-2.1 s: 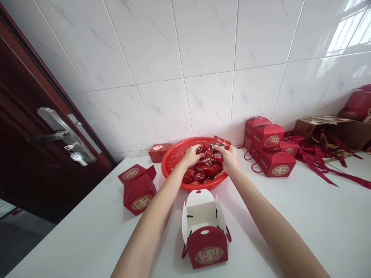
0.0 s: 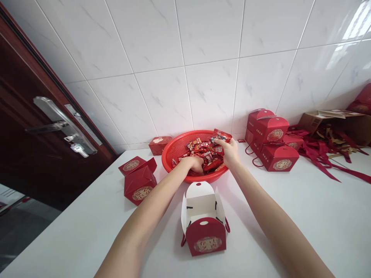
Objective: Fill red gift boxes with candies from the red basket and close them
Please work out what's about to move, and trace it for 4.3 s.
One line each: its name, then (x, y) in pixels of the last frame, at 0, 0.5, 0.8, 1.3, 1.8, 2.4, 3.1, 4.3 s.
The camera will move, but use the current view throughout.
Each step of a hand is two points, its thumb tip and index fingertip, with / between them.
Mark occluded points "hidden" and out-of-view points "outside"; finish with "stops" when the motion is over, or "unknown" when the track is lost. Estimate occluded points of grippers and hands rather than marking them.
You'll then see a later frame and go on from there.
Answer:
handful of red wrapped candies: (221, 137) (220, 136) (220, 138) (216, 139) (215, 141) stops
left hand: (200, 178)/(200, 173) (206, 152)/(205, 149) (208, 149)/(205, 145) (209, 144)/(207, 140) (208, 143)/(206, 138) (207, 142)/(205, 141) (207, 142)/(205, 142) (203, 140)/(201, 139)
right hand: (214, 139)/(219, 137) (213, 139)/(218, 137) (213, 139)/(218, 137) (210, 140)/(214, 137) (208, 139)/(212, 140) (206, 143)/(211, 138) stops

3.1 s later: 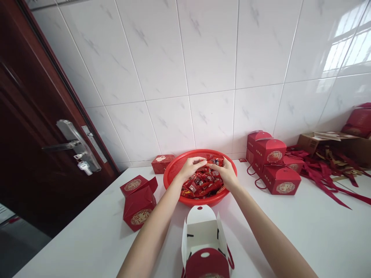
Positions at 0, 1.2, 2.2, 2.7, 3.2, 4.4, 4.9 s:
handful of red wrapped candies: (215, 163) (216, 163) (215, 162) (216, 163) (215, 163) (206, 169) (204, 173)
left hand: (209, 162)/(207, 162) (205, 160)/(203, 159) (188, 190)/(191, 199) (188, 190)/(190, 200) (188, 190)/(191, 200) (196, 179)/(191, 174) (196, 176)/(196, 175)
right hand: (208, 162)/(212, 158) (209, 163)/(214, 158) (210, 163)/(214, 158) (210, 163)/(214, 158) (208, 163)/(214, 157) (203, 173)/(203, 162) (203, 173)/(202, 161)

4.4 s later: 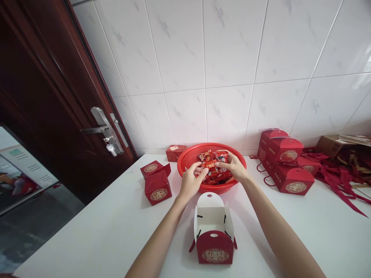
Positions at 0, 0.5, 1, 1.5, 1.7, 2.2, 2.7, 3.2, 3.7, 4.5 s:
red gift box with cord handles: (214, 232) (214, 232) (214, 232) (214, 232) (214, 232) (214, 226) (211, 222) (211, 223) stops
handful of red wrapped candies: (217, 161) (216, 163) (215, 165) (215, 184) (216, 185) (215, 183) (207, 205) (209, 220) (210, 224) hidden
left hand: (207, 168)/(202, 163) (208, 165)/(207, 165) (212, 172)/(206, 164) (204, 215)/(198, 214) (202, 215)/(201, 215) (199, 198)/(198, 197) (200, 225)/(206, 203) (196, 228)/(209, 202) unknown
right hand: (215, 163)/(215, 154) (215, 163)/(214, 153) (215, 168)/(213, 151) (214, 197)/(205, 180) (215, 198)/(206, 182) (209, 198)/(209, 186) (209, 198)/(210, 196) (217, 207)/(219, 215) (218, 217)/(214, 212) (224, 209)/(219, 196)

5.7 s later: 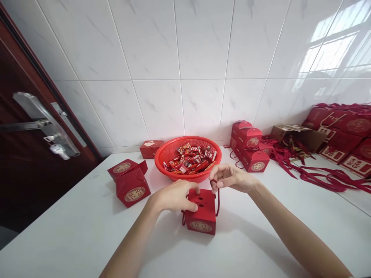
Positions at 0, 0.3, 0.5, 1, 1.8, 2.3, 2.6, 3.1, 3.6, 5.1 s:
red gift box with cord handles: (202, 211) (206, 202) (206, 199) (208, 195) (261, 158) (252, 156) (245, 155) (219, 147) (215, 147) (211, 160)
left hand: (197, 211)/(198, 198) (196, 208)/(197, 193) (199, 191)/(197, 181) (217, 185)/(213, 160) (234, 225)/(240, 215) (209, 192)/(212, 188) (239, 192)/(220, 151) (232, 169)/(200, 140) (232, 175)/(201, 131) (210, 174)/(212, 155)
right hand: (219, 186)/(213, 180) (218, 173)/(214, 168) (216, 172)/(214, 168) (203, 181)/(215, 183) (267, 140)/(268, 145) (257, 137)/(258, 143) (266, 128)/(267, 134) (245, 127)/(239, 128) (223, 147)/(219, 131) (219, 152)/(207, 150)

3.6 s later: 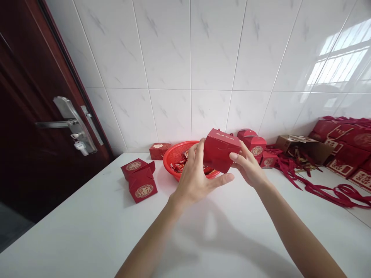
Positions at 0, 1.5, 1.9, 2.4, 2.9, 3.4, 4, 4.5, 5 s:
red gift box with cord handles: (221, 151) (216, 164) (215, 165) (213, 164) (210, 161) (211, 162) (209, 164) (209, 163) (206, 164)
left hand: (235, 177)/(209, 136) (214, 176)/(217, 159) (216, 181)/(212, 161) (216, 173)/(210, 156) (218, 174)/(202, 148) (212, 174)/(210, 150) (211, 165)/(211, 164) (209, 163)/(203, 171) (203, 163)/(205, 157)
right hand: (228, 151)/(225, 137) (224, 157)/(213, 154) (226, 160)/(212, 153) (219, 156)/(211, 149) (215, 160)/(211, 145) (213, 161)/(210, 146) (215, 157)/(213, 143) (213, 163)/(212, 144) (210, 163)/(206, 150)

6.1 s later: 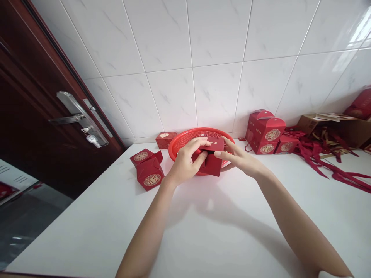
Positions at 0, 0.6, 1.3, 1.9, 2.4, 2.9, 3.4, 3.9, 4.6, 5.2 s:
red gift box with cord handles: (209, 155) (211, 156) (217, 155) (218, 155) (219, 149) (216, 141) (213, 139) (214, 139) (217, 144) (218, 145)
left hand: (204, 152)/(211, 147) (203, 151)/(209, 139) (213, 168)/(214, 137) (215, 173)/(217, 138) (219, 164)/(216, 133) (216, 155)/(217, 136) (219, 156)/(214, 133) (218, 160)/(208, 134) (205, 149)/(208, 126) (205, 150)/(199, 126)
right hand: (213, 152)/(209, 141) (216, 152)/(210, 137) (218, 152)/(221, 130) (218, 154)/(221, 131) (222, 139)/(222, 125) (228, 136)/(222, 122) (224, 139)/(225, 122) (231, 139)/(229, 115) (226, 137)/(216, 123) (229, 138)/(219, 123)

